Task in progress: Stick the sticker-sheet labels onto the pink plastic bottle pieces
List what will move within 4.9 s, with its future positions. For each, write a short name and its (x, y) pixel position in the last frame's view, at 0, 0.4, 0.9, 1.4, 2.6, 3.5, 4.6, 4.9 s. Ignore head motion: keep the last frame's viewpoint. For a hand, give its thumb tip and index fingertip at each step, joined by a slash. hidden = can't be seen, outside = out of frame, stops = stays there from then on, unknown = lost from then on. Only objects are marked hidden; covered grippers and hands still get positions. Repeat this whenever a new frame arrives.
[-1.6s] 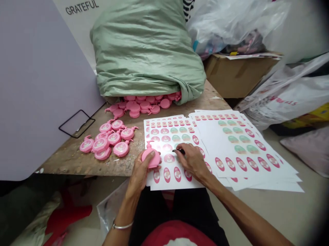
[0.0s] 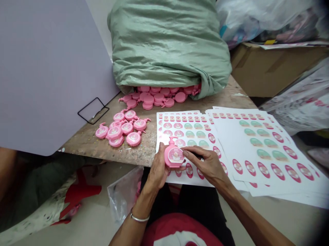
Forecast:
black tweezers: (192, 152) (191, 153) (190, 152) (189, 151) hidden (179, 149) (179, 150) (184, 143)
pink plastic bottle piece: (174, 156) (173, 155) (172, 155) (172, 154) (131, 137) (133, 139) stops
pink plastic bottle piece: (169, 103) (169, 103) (169, 103) (169, 103) (171, 104) (159, 157) stops
round pink sticker: hidden hidden hidden hidden (169, 153) (169, 153) (169, 153) (171, 146)
right hand: (184, 153)/(181, 151) (182, 153)/(180, 150) (182, 152)/(180, 150) (181, 153)/(182, 149) (168, 108)/(175, 104) (178, 149)/(177, 151) (172, 150)/(178, 152) (175, 142)/(182, 146)

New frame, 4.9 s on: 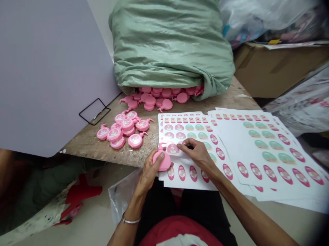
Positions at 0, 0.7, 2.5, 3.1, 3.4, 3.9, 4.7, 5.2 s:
black tweezers: (187, 146) (183, 155) (173, 143) (179, 146) (182, 147) (192, 140) stops
pink plastic bottle piece: (162, 161) (166, 160) (166, 160) (119, 126) (130, 132) stops
pink plastic bottle piece: (167, 105) (167, 105) (167, 105) (164, 103) (167, 141) (172, 148) stops
round pink sticker: (173, 148) (167, 160) (164, 159) hidden hidden hidden hidden hidden
left hand: (164, 153)/(165, 150) (155, 149)/(167, 150) unknown
right hand: (178, 144)/(185, 148) (174, 155)/(171, 152) (165, 149)/(173, 132) (161, 103)/(167, 104) (170, 129)/(175, 142) (191, 139)/(192, 142) (188, 142)/(191, 144) (185, 142)/(192, 144)

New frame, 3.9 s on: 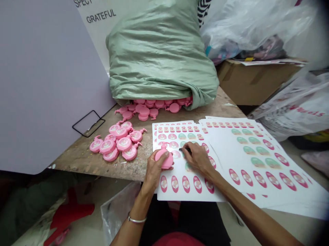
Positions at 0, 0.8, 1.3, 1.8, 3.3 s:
round pink sticker: (176, 154) (177, 154) (174, 152) (169, 159) (166, 159)
left hand: (168, 152)/(167, 151) (170, 151)/(168, 150) (169, 152)/(167, 151) (156, 149)/(167, 148) (170, 155)/(169, 152)
right hand: (184, 148)/(185, 151) (181, 151)/(184, 153) (178, 151)/(185, 153) (175, 156)/(173, 153) (174, 155)/(172, 152)

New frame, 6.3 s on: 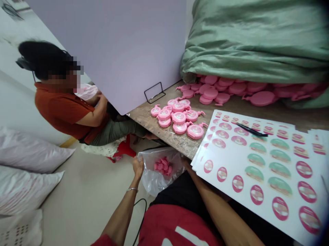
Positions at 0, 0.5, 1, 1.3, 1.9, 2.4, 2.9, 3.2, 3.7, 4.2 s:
pink plastic bottle piece: (179, 118) (179, 118) (179, 118) (179, 118) (169, 129) hidden hidden hidden hidden hidden
pink plastic bottle piece: (195, 131) (195, 131) (195, 131) (195, 131) (178, 140) hidden hidden hidden hidden hidden
clear plastic bag: (160, 169) (154, 166) (156, 159) (143, 151) stops
bunch of labelled pink bottle pieces: (164, 116) (164, 116) (164, 116) (164, 116) (160, 131) (154, 151) hidden hidden hidden hidden
bunch of labelled pink bottle pieces: (182, 108) (182, 108) (182, 108) (182, 108) (182, 108) (182, 108) (180, 111) (177, 111) (167, 126) (167, 136)
left hand: (142, 156)/(139, 155) (158, 145)/(157, 144) (154, 142)/(155, 146) (145, 106)/(147, 108) (156, 115)/(161, 117) (146, 141)/(150, 142) (161, 98)/(164, 99) (174, 93)/(178, 99) (164, 105)/(170, 111) (161, 113)/(168, 119)

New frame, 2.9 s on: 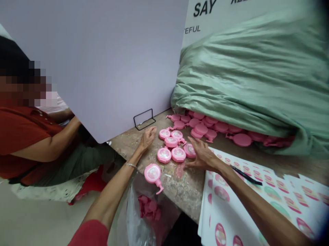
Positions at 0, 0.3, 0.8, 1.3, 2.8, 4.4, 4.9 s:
black tweezers: (247, 176) (247, 176) (247, 176) (247, 176) (239, 171) (244, 172) (255, 172)
bunch of labelled pink bottle pieces: (175, 145) (171, 144) (161, 164) (162, 180) hidden hidden hidden
bunch of plain pink bottle pieces: hidden hidden hidden hidden (218, 127) hidden (247, 152)
left hand: (156, 130)/(158, 130) (170, 126)/(173, 130) (161, 140)/(166, 146) (158, 152)/(165, 158) (181, 141)/(181, 145) unknown
right hand: (185, 165)/(189, 136) (180, 160)/(178, 133) (174, 177)/(172, 150) (173, 186)/(173, 160) (244, 173)/(244, 175) (250, 174)/(247, 175) (259, 174)/(254, 169)

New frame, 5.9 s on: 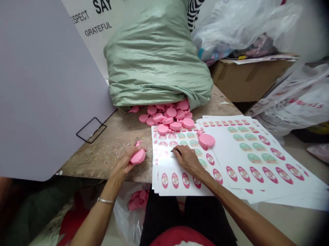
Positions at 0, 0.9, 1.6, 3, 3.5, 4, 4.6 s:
black tweezers: (175, 151) (173, 152) (171, 153) (174, 155) (174, 155) (174, 155) (165, 150)
pink plastic bottle piece: (138, 156) (155, 159) (156, 160) (159, 159) (159, 159) (158, 159) (159, 165)
round pink sticker: (164, 154) (164, 154) (162, 154) (160, 158) (159, 158) (159, 158) (159, 162)
left hand: (142, 148)/(143, 147) (160, 155)/(160, 150) (158, 154)/(159, 150) (148, 148)/(162, 150) (147, 148)/(162, 150) (147, 147)/(161, 149) (152, 150)/(163, 154)
right hand: (176, 150)/(174, 153) (172, 151)/(173, 153) (168, 154)/(171, 154) (166, 156)/(165, 153) (165, 155)/(165, 153) (165, 156)/(165, 153) (153, 163)/(163, 141)

